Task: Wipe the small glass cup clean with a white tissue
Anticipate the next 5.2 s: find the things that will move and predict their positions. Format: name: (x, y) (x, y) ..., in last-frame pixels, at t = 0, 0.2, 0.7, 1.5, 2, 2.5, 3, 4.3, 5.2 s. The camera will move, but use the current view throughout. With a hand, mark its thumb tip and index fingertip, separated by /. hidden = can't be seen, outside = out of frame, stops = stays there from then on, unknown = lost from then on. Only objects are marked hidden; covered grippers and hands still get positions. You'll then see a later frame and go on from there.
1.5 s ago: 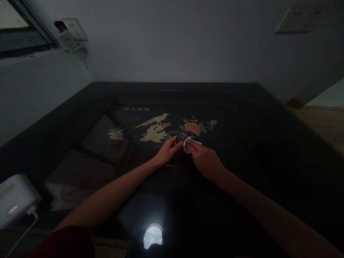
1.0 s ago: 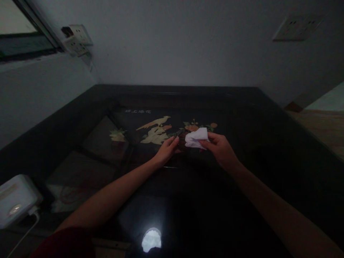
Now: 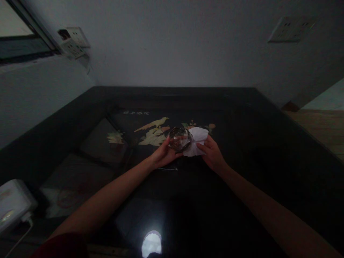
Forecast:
small glass cup: (180, 139) (183, 143) (186, 145) (186, 146) (188, 149) (191, 144) (190, 144) (189, 149) (189, 143)
white tissue: (196, 140) (196, 141) (195, 143) (188, 133) (186, 132) (176, 137) (180, 138) (181, 145) (183, 138)
left hand: (171, 135)/(185, 138) (175, 138)/(187, 142) (179, 143)/(189, 144) (185, 154)/(185, 142) (187, 160)/(187, 138) (175, 137)/(169, 127) (186, 150)/(186, 140) (182, 144)/(184, 136) (179, 133)/(186, 132)
right hand: (196, 142)/(195, 130) (195, 144)/(193, 131) (197, 141)/(196, 138) (199, 139)/(187, 142) (198, 141)/(188, 143) (198, 141)/(193, 137) (198, 142)/(191, 140) (192, 145)/(186, 142) (195, 143)/(188, 138)

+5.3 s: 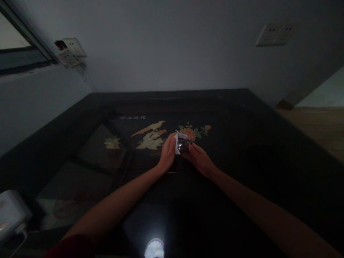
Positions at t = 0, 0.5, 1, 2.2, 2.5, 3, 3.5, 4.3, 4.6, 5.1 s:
small glass cup: (184, 145) (187, 152) (188, 150) (183, 149) (185, 150) (187, 152) (183, 146) (184, 149) stops
white tissue: (178, 140) (183, 148) (183, 146) (177, 141) (180, 147) (185, 146) (178, 138) (180, 139) stops
left hand: (174, 137)/(181, 136) (183, 147)/(190, 142) (186, 144)/(187, 136) (172, 134)/(182, 135) (177, 141)/(185, 139) (182, 144)/(188, 137) (173, 134)/(180, 131) (181, 139)/(182, 133) (175, 136)/(183, 133) (177, 139)/(182, 133)
right hand: (189, 146)/(183, 141) (183, 155)/(182, 150) (185, 153)/(184, 142) (186, 152)/(180, 143) (184, 152)/(182, 144) (184, 151)/(183, 145) (187, 149)/(182, 141) stops

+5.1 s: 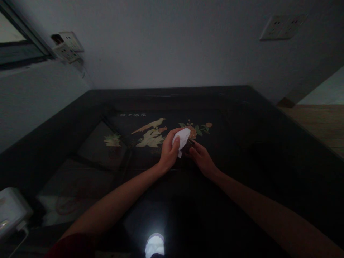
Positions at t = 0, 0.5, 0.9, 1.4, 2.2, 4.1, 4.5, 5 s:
white tissue: (182, 138) (188, 142) (184, 139) (180, 133) (187, 141) (180, 133) (193, 144) (183, 139)
left hand: (178, 136)/(183, 130) (188, 143)/(191, 134) (182, 135)/(188, 134) (173, 129)/(180, 136) (184, 137)/(192, 135) (175, 130)/(182, 135) (188, 142)/(193, 136) (180, 133)/(187, 135)
right hand: (188, 148)/(183, 139) (185, 150)/(184, 144) (185, 150)/(184, 141) (187, 150)/(183, 141) (185, 151)/(184, 143) (188, 149)/(184, 140) (185, 150)/(185, 146) (186, 150)/(184, 141)

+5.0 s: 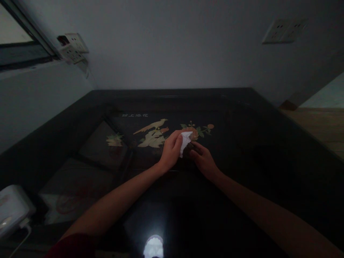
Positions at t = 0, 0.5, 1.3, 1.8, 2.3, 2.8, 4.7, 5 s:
white tissue: (185, 140) (185, 141) (186, 141) (181, 134) (193, 143) (188, 142) (181, 134) (184, 137)

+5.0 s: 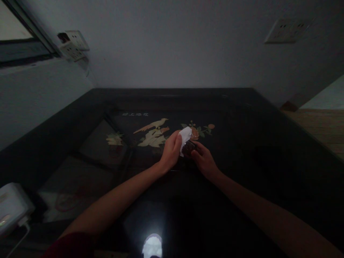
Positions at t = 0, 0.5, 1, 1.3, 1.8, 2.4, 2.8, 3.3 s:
white tissue: (184, 137) (193, 143) (181, 133) (182, 135) (198, 147) (181, 134) (185, 138) (195, 144)
left hand: (181, 134)/(187, 137) (188, 140)/(195, 138) (179, 132)/(182, 137) (177, 132)/(185, 137) (192, 144)/(199, 139) (179, 132)/(183, 136) (180, 134)/(188, 135) (190, 141)/(199, 138)

